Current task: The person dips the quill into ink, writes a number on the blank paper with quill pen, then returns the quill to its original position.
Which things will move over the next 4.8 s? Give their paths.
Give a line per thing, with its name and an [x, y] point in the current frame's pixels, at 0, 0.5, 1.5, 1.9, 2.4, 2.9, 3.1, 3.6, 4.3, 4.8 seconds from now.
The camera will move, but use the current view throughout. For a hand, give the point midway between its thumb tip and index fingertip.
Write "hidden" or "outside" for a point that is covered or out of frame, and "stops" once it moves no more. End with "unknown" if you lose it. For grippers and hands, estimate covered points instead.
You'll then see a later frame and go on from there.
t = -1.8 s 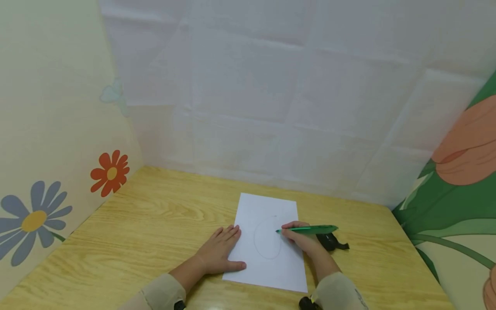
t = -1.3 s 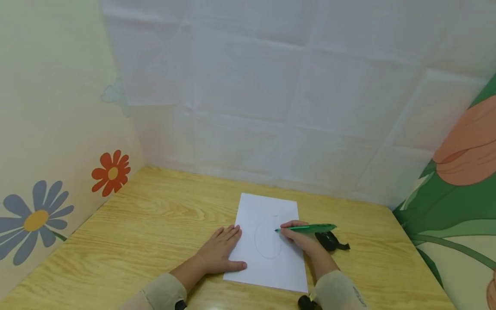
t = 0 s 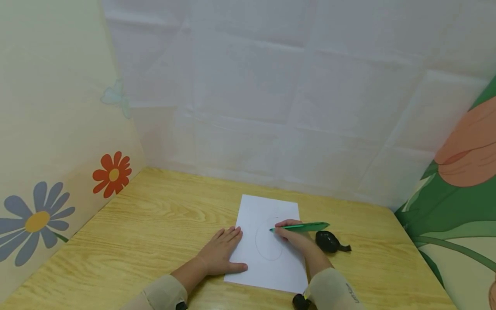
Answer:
green feather quill pen: [300, 227] [297, 226] [293, 227] [291, 227] [289, 228] [288, 227] [288, 227] [290, 228] [300, 241] [311, 249]
right hand: [266, 228] [263, 228] [259, 228] [257, 229] [255, 229] [255, 229] [255, 230] [255, 229] [266, 235] [275, 239]

